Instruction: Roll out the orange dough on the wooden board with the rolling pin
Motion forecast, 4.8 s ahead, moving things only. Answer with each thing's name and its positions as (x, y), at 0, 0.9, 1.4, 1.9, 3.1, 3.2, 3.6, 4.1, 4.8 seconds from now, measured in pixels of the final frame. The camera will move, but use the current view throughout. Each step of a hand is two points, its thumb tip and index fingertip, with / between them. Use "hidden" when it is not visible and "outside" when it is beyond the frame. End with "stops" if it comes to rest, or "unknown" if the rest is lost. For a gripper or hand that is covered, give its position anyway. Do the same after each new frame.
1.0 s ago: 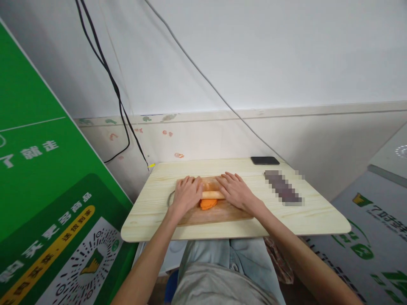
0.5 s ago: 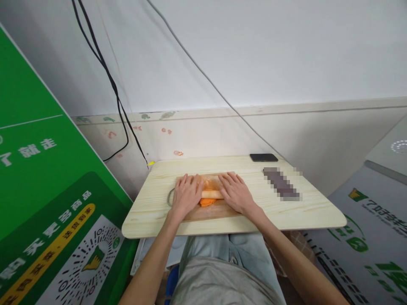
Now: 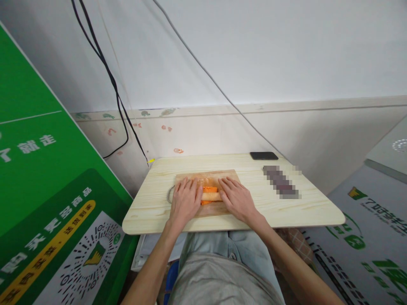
right hand: (221, 190)/(218, 180) (234, 178)/(230, 174) (268, 172)/(269, 172) unknown

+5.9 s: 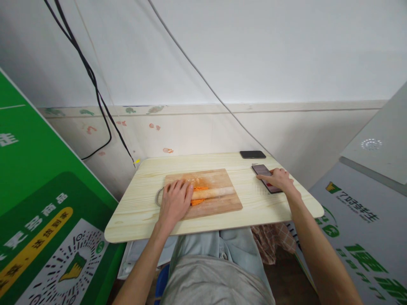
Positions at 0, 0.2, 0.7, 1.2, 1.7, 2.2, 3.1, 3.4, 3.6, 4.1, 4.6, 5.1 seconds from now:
wooden rolling pin: (206, 193) (206, 193) (204, 193) (200, 188) (201, 186) (201, 196) (199, 188) (198, 184) (199, 186) (196, 189) (205, 176) (201, 185)
left hand: (190, 187)/(191, 185) (190, 187)/(191, 184) (190, 186)/(191, 181) (187, 179)/(187, 169) (190, 175)/(191, 166) (188, 188)/(187, 173) (187, 177)/(183, 165) (187, 173)/(184, 162) (188, 173)/(186, 162) (174, 182)/(173, 181) (200, 199)/(195, 175) (183, 174)/(182, 171)
right hand: (257, 174)/(269, 173) (257, 174)/(269, 172) (218, 169)/(216, 165) (208, 175)/(207, 173) (211, 174)/(210, 165) (214, 187)/(211, 175) (209, 175)/(207, 163) (209, 173)/(206, 161) (208, 175)/(206, 166) (206, 193)/(205, 187) (213, 181)/(210, 178) (212, 188)/(209, 183)

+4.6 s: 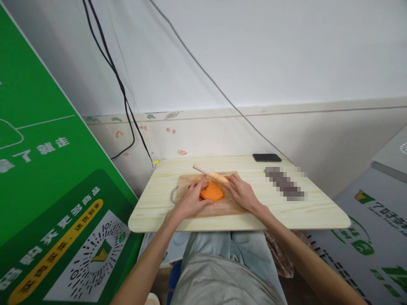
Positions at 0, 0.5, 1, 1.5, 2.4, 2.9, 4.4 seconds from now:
wooden rolling pin: (217, 177) (213, 186) (215, 187) (214, 192) (214, 191) (214, 186) (214, 197)
left hand: (212, 200)/(208, 176) (196, 174)/(196, 172) (209, 178)/(207, 171) (202, 182)/(205, 176) (202, 180)/(203, 172) (204, 174)/(203, 166) (202, 191)/(199, 179)
right hand: (225, 182)/(222, 180) (224, 190)/(221, 184) (224, 181)/(221, 176) (224, 186)/(224, 178) (224, 186)/(222, 177) (224, 178)/(223, 168) (226, 192)/(225, 179)

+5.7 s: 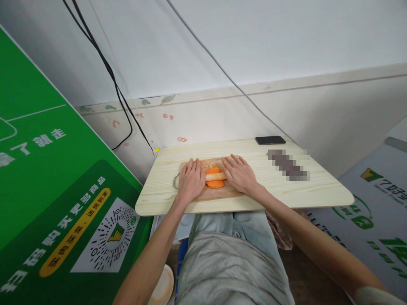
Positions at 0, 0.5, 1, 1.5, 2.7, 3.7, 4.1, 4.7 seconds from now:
wooden rolling pin: (216, 176) (215, 172) (215, 168) (215, 170) (215, 185) (225, 164) (229, 165) (229, 165)
orange dough: (214, 178) (214, 177) (213, 171) (214, 173) (211, 177) (207, 169) (210, 164) (209, 169)
left hand: (203, 170)/(200, 160) (202, 162)/(200, 156) (202, 159)/(200, 154) (203, 161)/(203, 156) (200, 162)/(202, 162) (205, 167)/(205, 165) (208, 161)/(205, 159) (207, 160)/(206, 155)
right hand: (226, 169)/(223, 159) (223, 161)/(221, 153) (223, 157)/(220, 150) (224, 159)/(221, 154) (222, 170)/(223, 175) (229, 168)/(228, 163) (219, 157)/(214, 150) (210, 163)/(206, 153)

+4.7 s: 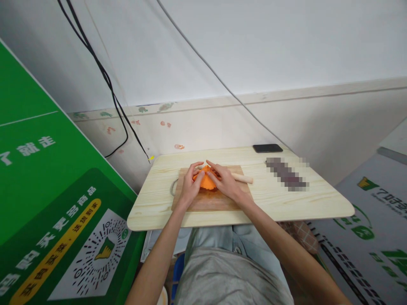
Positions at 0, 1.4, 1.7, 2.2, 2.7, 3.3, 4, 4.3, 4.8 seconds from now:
wooden rolling pin: (228, 175) (228, 175) (228, 175) (223, 172) (210, 180) (212, 180) (211, 176) (211, 175) (211, 180)
orange dough: (207, 179) (208, 179) (209, 182) (213, 186) (210, 186) (211, 185) (210, 179) (210, 178) (211, 185)
left hand: (204, 169)/(204, 164) (206, 171)/(207, 169) (204, 172)/(206, 173) (208, 175)/(211, 177) (195, 166)/(197, 163) (200, 165)/(201, 161) (200, 159)/(199, 158) (200, 158)/(199, 157) (201, 164)/(199, 159)
right hand: (208, 172)/(203, 161) (208, 170)/(206, 172) (206, 173)/(205, 176) (223, 173)/(221, 167) (223, 182)/(219, 178) (219, 170)/(218, 162) (220, 166)/(218, 158) (221, 166)/(218, 158) (221, 169)/(220, 160)

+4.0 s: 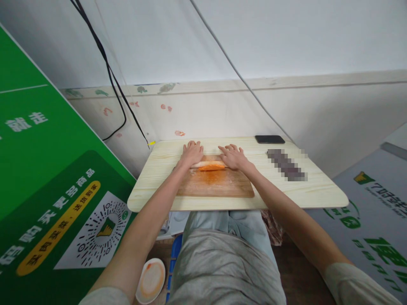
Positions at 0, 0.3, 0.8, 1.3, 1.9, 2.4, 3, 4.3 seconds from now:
wooden rolling pin: (212, 164) (212, 163) (212, 168) (213, 176) (213, 175) (213, 166) (213, 167) (212, 169)
left hand: (201, 146)/(201, 146) (201, 145)/(201, 145) (202, 151)/(200, 147) (202, 163)/(197, 154) (202, 160)/(196, 150) (202, 148)/(198, 143) (205, 149)/(200, 148) (206, 147)/(204, 148)
right hand: (222, 154)/(219, 146) (223, 154)/(220, 146) (223, 157)/(222, 148) (225, 171)/(227, 159) (225, 167)/(224, 160) (222, 154)/(222, 150) (225, 157)/(225, 155) (224, 166)/(225, 163)

